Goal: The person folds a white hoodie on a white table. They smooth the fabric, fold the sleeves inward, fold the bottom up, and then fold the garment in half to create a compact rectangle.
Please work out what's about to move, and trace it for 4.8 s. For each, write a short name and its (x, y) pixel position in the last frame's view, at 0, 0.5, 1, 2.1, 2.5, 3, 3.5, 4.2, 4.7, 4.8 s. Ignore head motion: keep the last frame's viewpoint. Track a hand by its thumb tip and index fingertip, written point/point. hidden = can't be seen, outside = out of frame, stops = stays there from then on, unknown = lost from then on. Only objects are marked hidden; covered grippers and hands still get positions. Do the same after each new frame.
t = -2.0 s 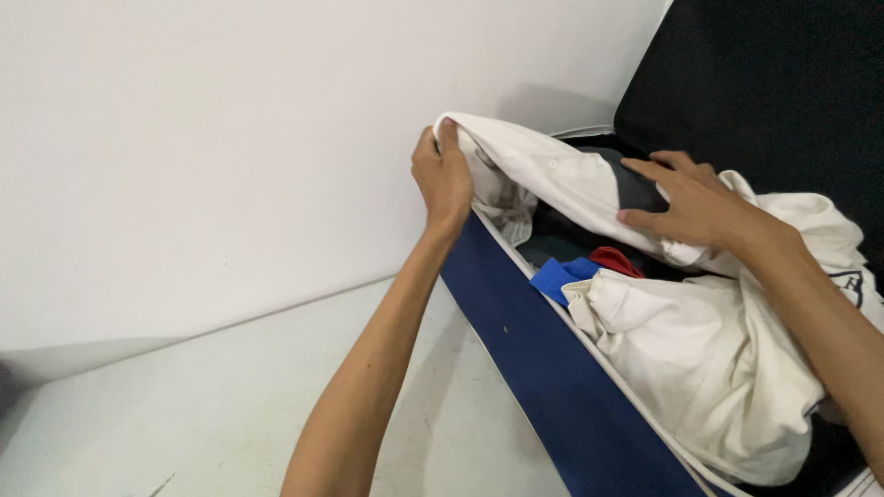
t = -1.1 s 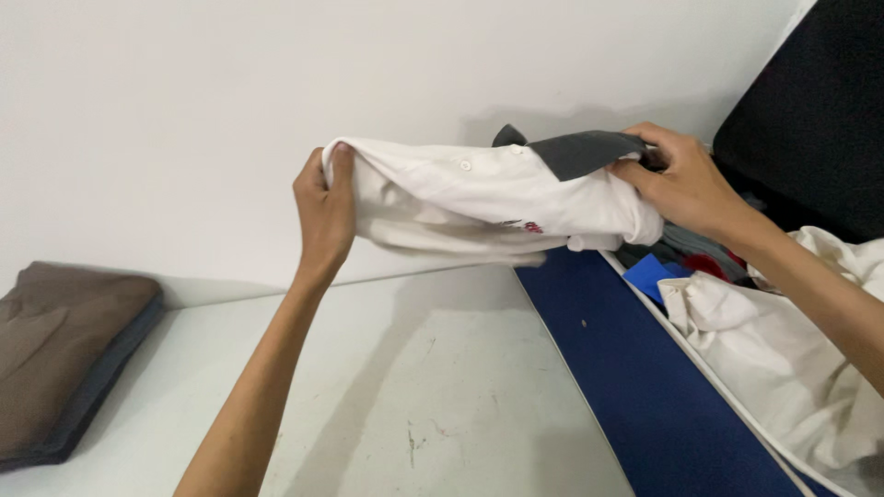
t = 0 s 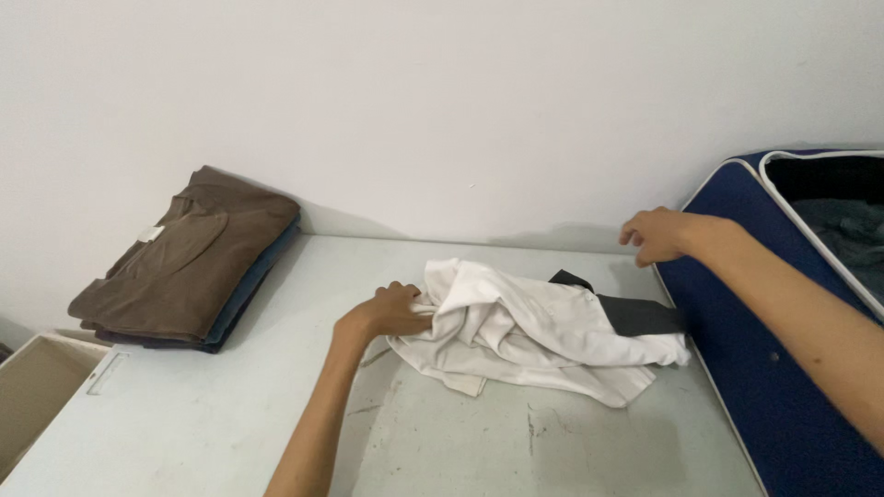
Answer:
white polo shirt with dark collar: (525, 329) (527, 330) (513, 245) (504, 313) (493, 342) (499, 364) (496, 374) (519, 432) (531, 427) (534, 432)
left hand: (440, 326)/(414, 297) (442, 327)/(421, 309) (402, 262)/(398, 242) (446, 310)/(434, 301) (386, 283)/(371, 290) (430, 301)/(430, 281) (396, 346)/(376, 334) (427, 334)/(423, 365) (469, 399)/(433, 393) (484, 409)/(439, 402)
right hand: (640, 268)/(620, 241) (563, 313)/(557, 285) (614, 170)/(629, 160) (570, 294)/(562, 283) (661, 341)/(649, 333) (615, 354)/(605, 333) (604, 419)/(580, 335) (616, 411)/(629, 389) (628, 400)/(632, 366) (630, 403)/(637, 373)

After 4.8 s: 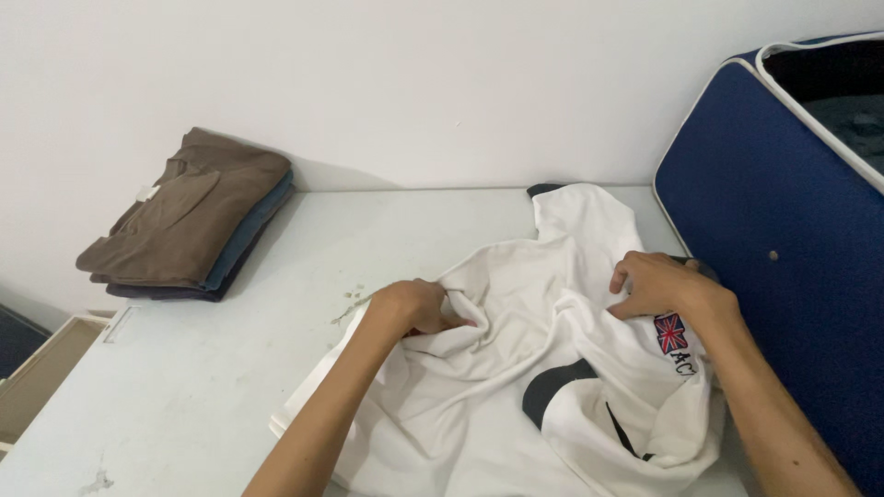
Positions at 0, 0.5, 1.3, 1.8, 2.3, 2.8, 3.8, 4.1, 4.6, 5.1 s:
white polo shirt with dark collar: (518, 352) (526, 359) (508, 349) (492, 347) (497, 346) (488, 331) (477, 324) (472, 318) stops
left hand: (465, 330)/(424, 331) (506, 331)/(480, 337) (449, 233)/(423, 224) (340, 264)/(337, 242) (440, 271)/(406, 251) (421, 263)/(387, 225) (332, 219)/(318, 216) (316, 204)/(299, 202) (322, 215)/(302, 197) (308, 222)/(313, 211)
right hand: (613, 316)/(621, 290) (562, 286)/(575, 251) (545, 291)/(554, 256) (552, 285)/(568, 249) (557, 277)/(576, 245) (535, 275)/(558, 234) (546, 216)/(551, 205) (554, 224)/(567, 214) (549, 208)/(554, 190) (554, 235)/(568, 205)

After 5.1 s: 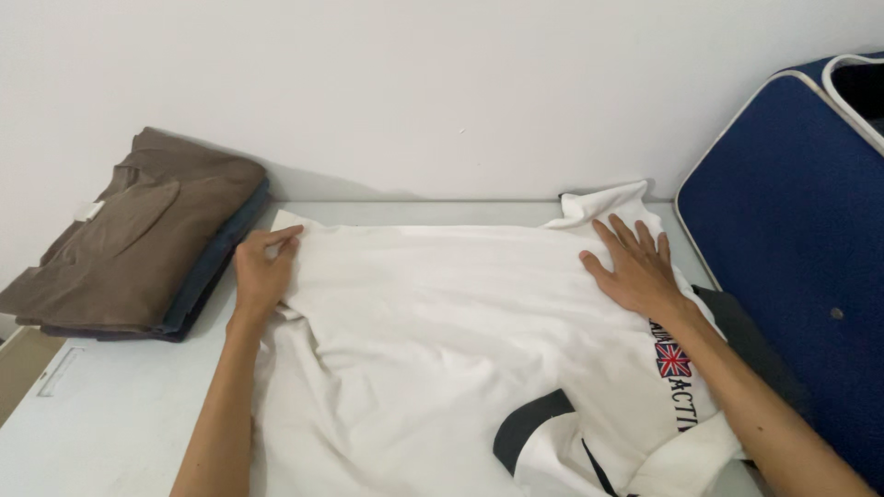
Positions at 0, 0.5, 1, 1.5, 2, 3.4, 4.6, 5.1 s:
white polo shirt with dark collar: (483, 356) (484, 351) (486, 346) (476, 355) (481, 362) (474, 369) (458, 369) (458, 362)
left hand: (291, 244)/(296, 230) (300, 239)/(294, 212) (428, 272)/(399, 235) (358, 261)/(360, 255) (290, 330)/(274, 293) (370, 268)/(337, 234) (561, 235)/(547, 216) (569, 210)/(556, 205)
right hand: (585, 260)/(600, 223) (597, 250)/(608, 212) (528, 274)/(534, 236) (522, 279)/(526, 241) (527, 284)/(532, 245) (583, 282)/(607, 242) (645, 228)/(650, 231) (638, 226)/(645, 223)

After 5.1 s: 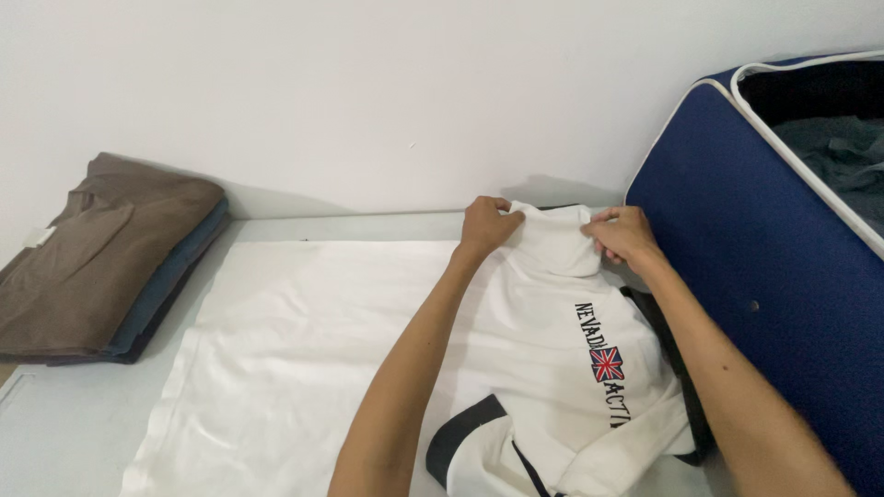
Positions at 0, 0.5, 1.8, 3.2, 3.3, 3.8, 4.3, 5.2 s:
white polo shirt with dark collar: (421, 370) (419, 369) (423, 372) (412, 371) (407, 375) (401, 361) (402, 372) (412, 372)
left hand: (519, 216)/(509, 213) (505, 222)/(491, 189) (329, 266)/(302, 233) (308, 299)/(276, 266) (303, 298)/(272, 264) unknown
right hand: (585, 228)/(592, 226) (558, 209)/(579, 201) (512, 254)/(536, 220) (624, 276)/(627, 253) (606, 284)/(626, 267) (625, 255)/(642, 252) (620, 273)/(615, 266) (553, 281)/(561, 244)

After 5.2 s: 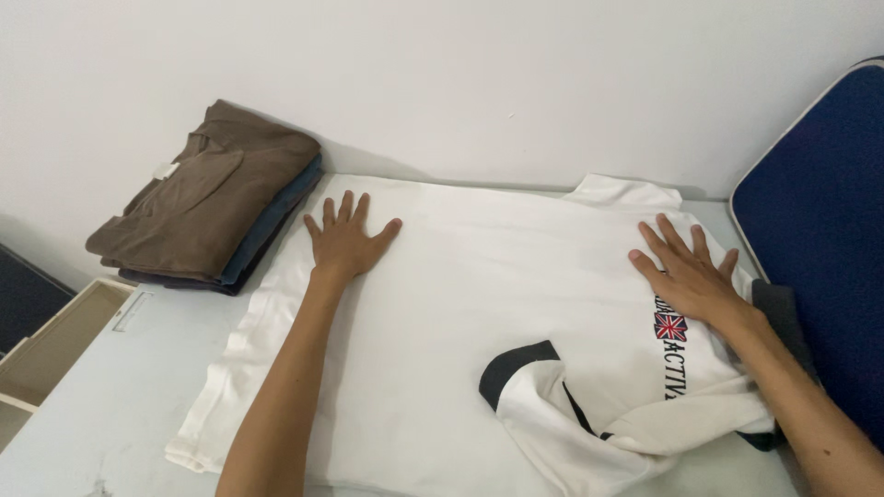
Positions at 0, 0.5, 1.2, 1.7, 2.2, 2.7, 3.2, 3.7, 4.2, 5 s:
white polo shirt with dark collar: (477, 329) (467, 336) (484, 341) (489, 351) (479, 354) (494, 357) (485, 364) (488, 357) (495, 361) (485, 366)
left hand: (398, 228)/(363, 198) (410, 230)/(413, 212) outside/(656, 475) (635, 413)/(612, 371) (667, 409)/(621, 359) (600, 382)/(551, 359) outside (670, 421)/(667, 354) (693, 476)/(707, 406) (669, 428)/(682, 374)
right hand: (630, 261)/(642, 228) (655, 232)/(653, 228) (756, 308)/(733, 312) (701, 440)/(704, 432) (697, 439)/(706, 413) (781, 413)/(776, 387) (832, 422)/(783, 416) (849, 432)/(838, 386) (830, 405)/(811, 378) (693, 371)/(706, 330)

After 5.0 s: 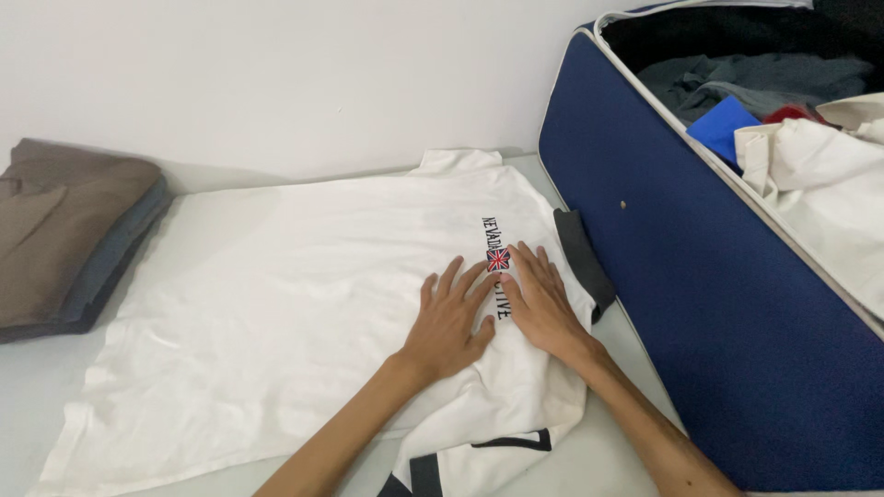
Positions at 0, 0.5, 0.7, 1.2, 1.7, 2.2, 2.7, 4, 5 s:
white polo shirt with dark collar: (343, 315) (339, 316) (339, 313) (346, 313) (353, 307) (354, 305) (352, 299) (360, 304) (356, 296)
left hand: (489, 319)/(492, 277) (489, 321)/(493, 288) (532, 328)/(540, 309) (559, 345)/(565, 300) (516, 298)/(513, 258) (408, 314)/(407, 285) (187, 365)/(158, 325) (271, 270)/(250, 241) (235, 216)/(204, 198)
right hand: (504, 274)/(511, 242) (541, 251)/(533, 242) (567, 284)/(582, 289) (596, 315)/(589, 294) (546, 266)/(540, 240) (512, 287)/(509, 250) (431, 435)/(393, 347) (415, 264)/(419, 229) (460, 206)/(470, 177)

